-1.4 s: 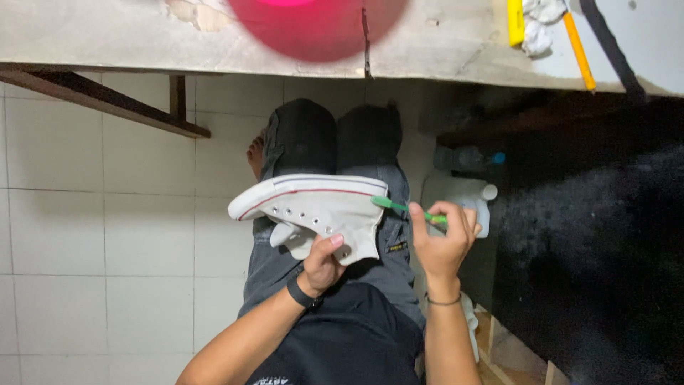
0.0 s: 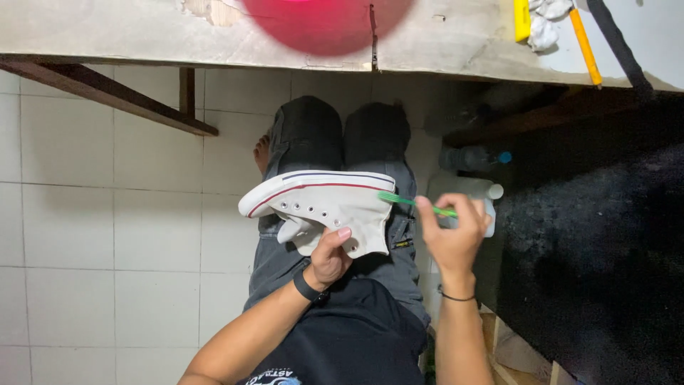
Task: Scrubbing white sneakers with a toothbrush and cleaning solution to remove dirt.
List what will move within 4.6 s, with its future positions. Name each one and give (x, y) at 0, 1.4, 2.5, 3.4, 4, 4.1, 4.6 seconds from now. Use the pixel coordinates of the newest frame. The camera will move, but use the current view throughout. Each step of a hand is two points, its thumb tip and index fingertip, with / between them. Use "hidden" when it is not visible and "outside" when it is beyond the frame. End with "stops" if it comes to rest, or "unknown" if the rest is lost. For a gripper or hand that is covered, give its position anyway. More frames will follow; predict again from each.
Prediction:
white high-top sneaker: (327, 207) (291, 193) (294, 187) stops
green toothbrush: (421, 205) (383, 203) (373, 208) (389, 201) (377, 200) (361, 213) (350, 212)
left hand: (344, 236)/(354, 217) (303, 218)/(316, 235) (292, 198)/(312, 174) (304, 226)/(328, 203) (306, 229)/(308, 228) (305, 227)/(298, 230) (308, 225)/(294, 230)
right hand: (420, 199)/(439, 210) (381, 196)/(406, 205) (371, 201)/(398, 209) (387, 194)/(410, 199) (375, 195)/(400, 200) (360, 208)/(387, 211) (351, 205)/(372, 208)

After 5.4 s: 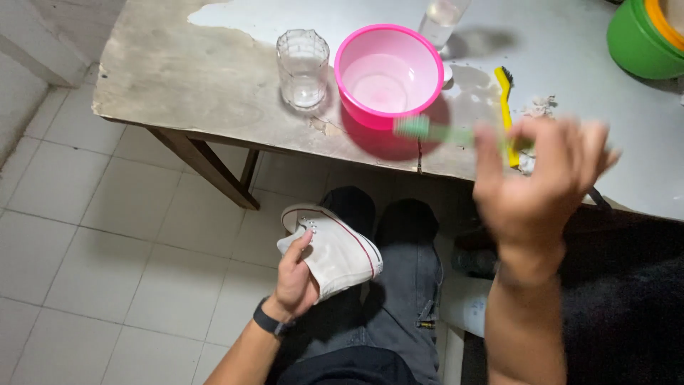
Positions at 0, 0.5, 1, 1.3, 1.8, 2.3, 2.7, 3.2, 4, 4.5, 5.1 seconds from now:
green toothbrush: (467, 136) (457, 66) (418, 191) (401, 246) (374, 281) (374, 279) (382, 268) (388, 261) (381, 267) (396, 266) (383, 280)
left hand: (310, 232)/(344, 227) (297, 244)/(335, 227) (304, 243)/(333, 222) (309, 247)/(334, 228) (334, 261)/(355, 243) (335, 259)/(360, 241) (335, 260)/(359, 241) (336, 264)/(356, 241) (332, 266)/(352, 240) (329, 259)/(353, 241) (333, 257)/(361, 247)
right hand: (479, 125)/(513, 148) (460, 50)/(497, 60) unknown

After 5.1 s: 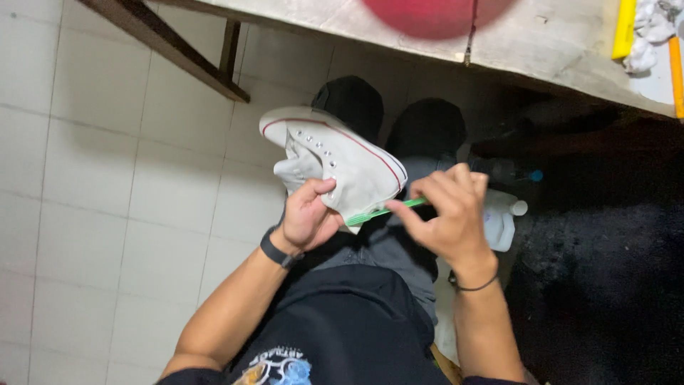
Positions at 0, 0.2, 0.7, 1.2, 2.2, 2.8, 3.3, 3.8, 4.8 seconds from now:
green toothbrush: (389, 211) (384, 212) (394, 205) (403, 199) (438, 182) (424, 192) (417, 186) (403, 194) (400, 194)
right hand: (392, 199)/(422, 202) (393, 197)/(421, 201) (400, 194)/(426, 200) (402, 193)/(430, 197) (429, 182)/(454, 191) (431, 178)/(451, 189) (430, 173)/(451, 186) (413, 179)/(436, 190) (403, 185)/(428, 193)

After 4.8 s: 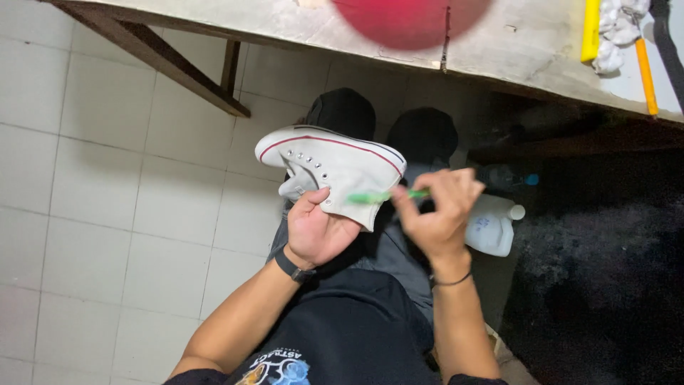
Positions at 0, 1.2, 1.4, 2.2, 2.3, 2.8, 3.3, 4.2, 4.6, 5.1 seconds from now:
green toothbrush: (391, 196) (390, 191) (387, 199) (387, 198) (406, 187) (419, 188) (414, 190) (553, 202) outside (638, 340)
left hand: (326, 189)/(360, 162) (327, 191)/(359, 165) (320, 189)/(354, 162) (321, 189)/(357, 167) (323, 189)/(358, 167) (322, 189)/(359, 170) (321, 187)/(360, 165) (305, 184)/(341, 154) stops
right hand: (394, 187)/(419, 194) (383, 187)/(408, 193) (390, 190)/(416, 197) (386, 192)/(413, 194) (400, 185)/(426, 189) (409, 187)/(438, 189) (407, 190)/(434, 194) (532, 231)/(475, 200) outside (504, 336)/(460, 297)

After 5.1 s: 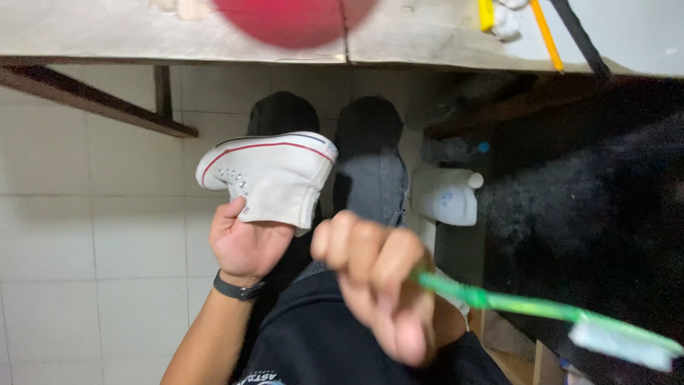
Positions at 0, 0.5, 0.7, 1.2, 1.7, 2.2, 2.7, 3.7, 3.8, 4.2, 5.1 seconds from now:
white high-top sneaker: (270, 176) (274, 181) (277, 183) (279, 183) (277, 182) (278, 180) (279, 183) (288, 192) (286, 192) (279, 188) (222, 174)
green toothbrush: (534, 307) (350, 188) (366, 172) (374, 164) (381, 157) (382, 158) (384, 158) (338, 164) (372, 159) (354, 159) (352, 137)
left hand: (240, 198)/(272, 161) (258, 203)/(283, 163) (264, 206)/(288, 167) (266, 208)/(291, 170) (267, 207)/(291, 168) (271, 207)/(294, 168) (281, 212)/(297, 167) (316, 234)/(322, 213) (314, 231)/(317, 209) (293, 231)/(290, 180) (234, 202)/(222, 168)
right hand: (408, 332)/(384, 294) (341, 172)/(378, 175) (351, 155)/(385, 173) (377, 141)/(391, 164) (386, 137)/(395, 157) (387, 137)/(396, 158) (392, 139)/(401, 161) (362, 138)/(374, 162) (383, 136)/(394, 160) (376, 136)/(389, 160) (367, 128)/(399, 131)

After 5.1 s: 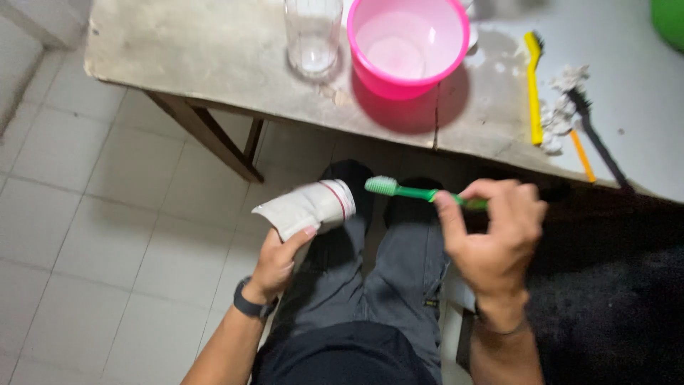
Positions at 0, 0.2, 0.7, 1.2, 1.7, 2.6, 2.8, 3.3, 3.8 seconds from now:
white high-top sneaker: (308, 209) (314, 220) (313, 216) (317, 213) (331, 219) (339, 212) (338, 214) stops
green toothbrush: (430, 196) (496, 75) (480, 47) (465, 143) (410, 214) (379, 237) (370, 241) (373, 240) (378, 239)
left hand: (312, 232)/(307, 205) (310, 230)/(314, 215) (295, 222)/(313, 205) (285, 223)/(311, 196) (314, 232)/(328, 202) (310, 234)/(354, 208) (309, 236)/(356, 210) (311, 239)/(358, 211) (321, 245)/(366, 217)
right hand: (443, 192)/(466, 198) (501, 73)/(554, 91) (489, 36)/(531, 43) (481, 133)/(499, 158) (402, 211)/(420, 222) (380, 226)/(403, 235) (379, 228)/(399, 237) stops

